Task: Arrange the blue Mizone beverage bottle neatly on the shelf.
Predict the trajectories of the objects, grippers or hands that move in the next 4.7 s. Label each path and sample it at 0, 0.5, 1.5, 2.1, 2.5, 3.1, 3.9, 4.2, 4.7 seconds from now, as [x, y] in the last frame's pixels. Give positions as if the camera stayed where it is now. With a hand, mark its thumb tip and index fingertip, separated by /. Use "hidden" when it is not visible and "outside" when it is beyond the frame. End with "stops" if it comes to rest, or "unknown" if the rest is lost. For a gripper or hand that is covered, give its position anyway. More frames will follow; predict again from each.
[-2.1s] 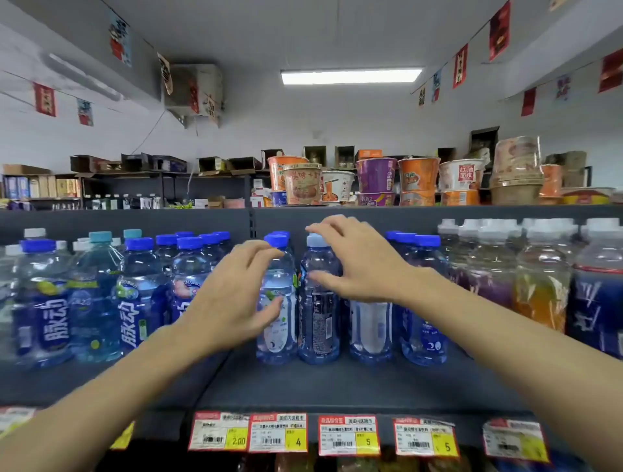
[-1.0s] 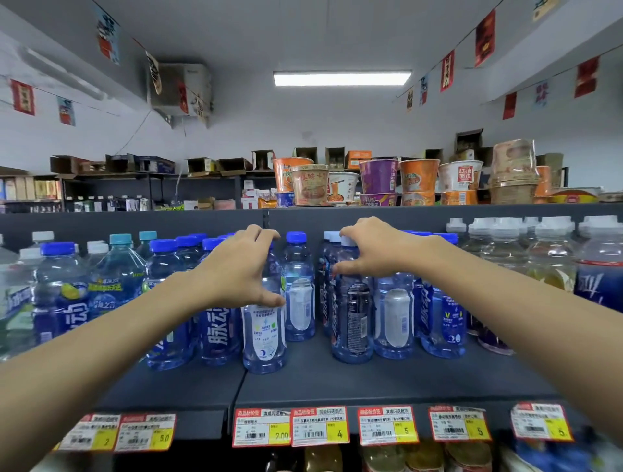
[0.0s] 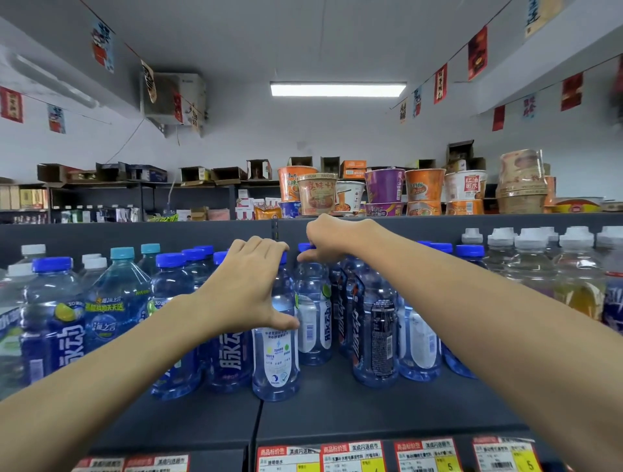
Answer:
lime Mizone bottle with white label: [275, 333] [275, 334] [287, 340] [307, 343] [312, 340] stops
lime Mizone bottle with white label: [312, 307] [310, 309] [320, 320] [330, 302] [339, 304] stops
dark-label Mizone bottle with pale cap: [374, 321] [374, 321] [374, 321] [374, 321] [374, 321] [374, 319] [378, 325] [391, 329] [417, 332]
dark-label Mizone bottle with pale cap: [341, 304] [341, 304] [341, 304] [341, 304] [341, 304] [341, 304] [341, 304] [341, 304] [357, 309]
left hand: [304, 323]/[288, 249] [303, 325]/[288, 250] [318, 307]/[300, 250] [344, 310]/[312, 257] [332, 304]/[311, 255] [335, 322]/[322, 256] [344, 205]/[321, 198] [353, 239]/[341, 234] [365, 265]/[361, 243]
right hand: [298, 256]/[326, 251] [287, 265]/[320, 251] [299, 285]/[315, 265] [325, 257]/[310, 241] [342, 259]/[317, 244] [347, 275]/[340, 248] [360, 266]/[366, 260] [391, 268]/[374, 260] [412, 270]/[388, 258]

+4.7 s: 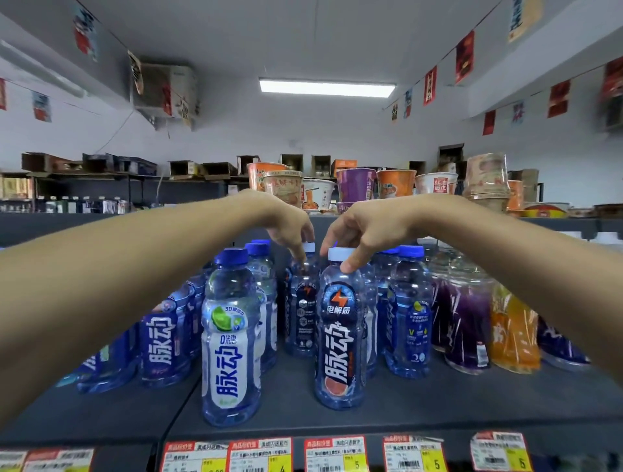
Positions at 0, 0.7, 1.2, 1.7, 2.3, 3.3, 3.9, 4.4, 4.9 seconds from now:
lime Mizone bottle with white label: [232, 341] [232, 341] [232, 341] [232, 341] [230, 343] [229, 339] [227, 340] [228, 339] [295, 353]
dark-label Mizone bottle with pale cap: [341, 331] [338, 330] [340, 331] [339, 331] [309, 333] [305, 336] [303, 338] [304, 334] [317, 340]
dark-label Mizone bottle with pale cap: [303, 307] [298, 310] [299, 309] [298, 312] [284, 306] stops
left hand: [308, 263]/[311, 240] [317, 253]/[292, 250] [313, 264]/[305, 248] [314, 263]/[303, 249] [253, 288]/[267, 247] [238, 440]/[231, 333] [239, 433]/[232, 326] [245, 429]/[231, 322] [318, 359]/[256, 261]
right hand: [341, 269]/[322, 256] [340, 270]/[320, 258] [333, 274]/[318, 260] [327, 280]/[316, 262] [298, 302]/[292, 253] [290, 424]/[335, 295] [284, 427]/[333, 303] [287, 420]/[335, 304] [355, 362]/[365, 290]

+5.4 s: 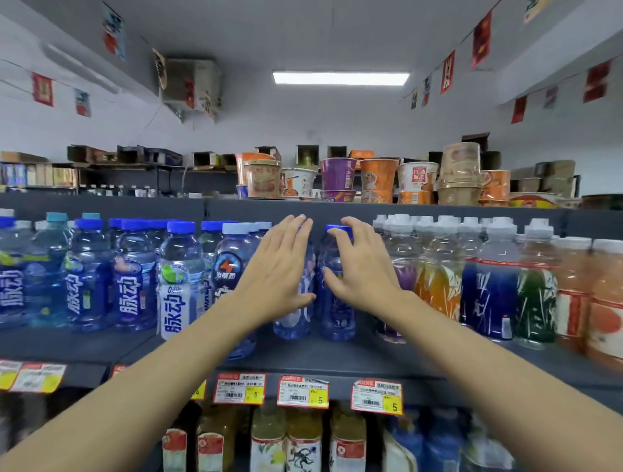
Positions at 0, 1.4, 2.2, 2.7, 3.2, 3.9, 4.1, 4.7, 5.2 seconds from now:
peach Mizone bottle with white label: [295, 297] [307, 298] [296, 298] [288, 297] [287, 299] [286, 300] [287, 299] [288, 298] [312, 299]
lemon Mizone bottle with blue label: [337, 292] [358, 296] [381, 302] [388, 302] stops
lemon Mizone bottle with blue label: [329, 269] [329, 269] [329, 269] [329, 269] [333, 277] [343, 282] [345, 281] [344, 278] [346, 267]
left hand: [319, 294]/[306, 218] [333, 283]/[319, 226] [307, 299]/[306, 238] [298, 294]/[293, 239] [294, 296]/[294, 241] [294, 297]/[296, 240] [295, 297]/[296, 240] [295, 295]/[300, 238] [321, 293]/[317, 233]
right hand: [327, 270]/[334, 233] [334, 263]/[349, 227] [366, 288]/[362, 235] [346, 226]/[336, 209] [333, 232]/[334, 228] [335, 261]/[342, 247] [338, 261]/[345, 248] [348, 239]/[339, 227] [332, 226]/[335, 227]

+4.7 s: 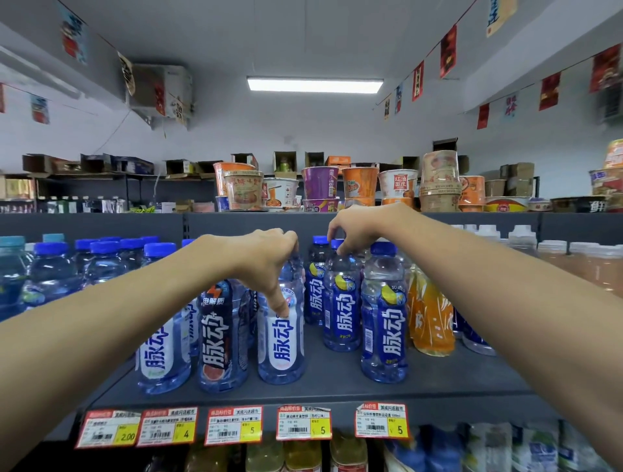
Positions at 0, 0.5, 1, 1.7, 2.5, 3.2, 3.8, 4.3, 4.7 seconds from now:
peach Mizone bottle with white label: [281, 319] [307, 319] [328, 313] [337, 313] [336, 314] [331, 314] [294, 325] [295, 314] [297, 314]
lemon Mizone bottle with blue label: [385, 313] [385, 313] [385, 313] [385, 313] [385, 313] [385, 313] [385, 313] [378, 306] [360, 309]
peach Mizone bottle with white label: [287, 304] [287, 304] [287, 304] [297, 292] [285, 304] [284, 304] [278, 261] stops
left hand: [290, 317]/[290, 254] [317, 313]/[308, 248] [277, 269]/[281, 229] [285, 251]/[291, 247] [285, 285]/[288, 247] [292, 290]/[294, 238] [319, 301]/[298, 229] [329, 351]/[271, 286] [327, 353]/[268, 294]
right hand: [339, 251]/[329, 240] [324, 240]/[326, 241] [321, 251]/[337, 253] [328, 253]/[345, 256] [327, 254]/[341, 255] [318, 299]/[321, 249] [309, 295]/[322, 234] [355, 342]/[399, 276] [338, 350]/[384, 280]

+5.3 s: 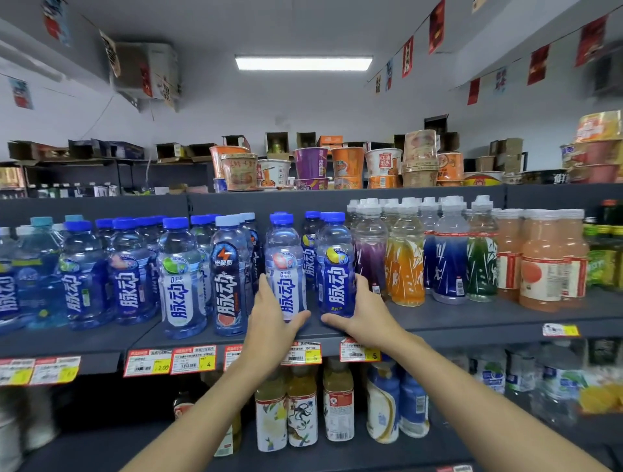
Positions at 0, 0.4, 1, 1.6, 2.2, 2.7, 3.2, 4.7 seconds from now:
left hand: [308, 310]/[271, 274] [304, 330]/[273, 278] [299, 329]/[273, 279] [297, 232]/[287, 219] [308, 235]/[284, 222] [306, 234]/[284, 228] [306, 235]/[292, 209] [303, 324]/[260, 271]
right hand: [318, 318]/[344, 275] [326, 326]/[342, 284] [328, 326]/[341, 286] [358, 213]/[353, 219] [317, 216]/[316, 215] [311, 215]/[314, 215] [310, 205]/[318, 215] [329, 326]/[334, 275]

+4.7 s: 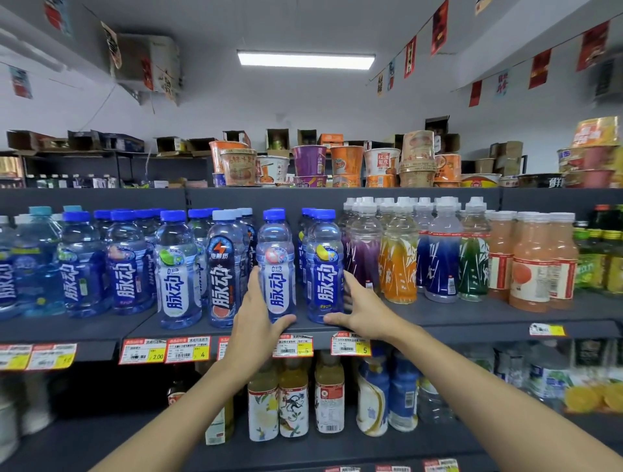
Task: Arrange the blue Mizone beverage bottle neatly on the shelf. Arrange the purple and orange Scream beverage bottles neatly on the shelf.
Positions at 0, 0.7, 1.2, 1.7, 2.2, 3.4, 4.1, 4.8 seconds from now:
purple Scream bottle: [365, 250] [365, 250] [368, 248] [375, 250] [389, 255] [444, 264] stops
orange Scream bottle: [400, 253] [400, 253] [420, 247] [426, 250] [444, 253] [510, 244] stops
purple Scream bottle: hidden [359, 237] [359, 237] [359, 237] [359, 237] [359, 237] [359, 257] [360, 251]
orange Scream bottle: hidden [412, 226] [412, 226] [412, 226] [412, 226] [412, 226] [398, 253] [398, 247]
left hand: [296, 317]/[255, 265] [377, 301]/[371, 266] [389, 284]/[349, 262] [387, 286]/[355, 270] [403, 289]/[369, 273] [386, 258]/[377, 227] [371, 228]/[366, 193] [370, 206]/[363, 200]
right hand: [322, 320]/[328, 270] [389, 295]/[388, 272] [398, 282]/[417, 260] [399, 289]/[421, 266] [415, 283]/[433, 277] [408, 250]/[410, 219] [388, 224]/[391, 193] [385, 205]/[389, 198]

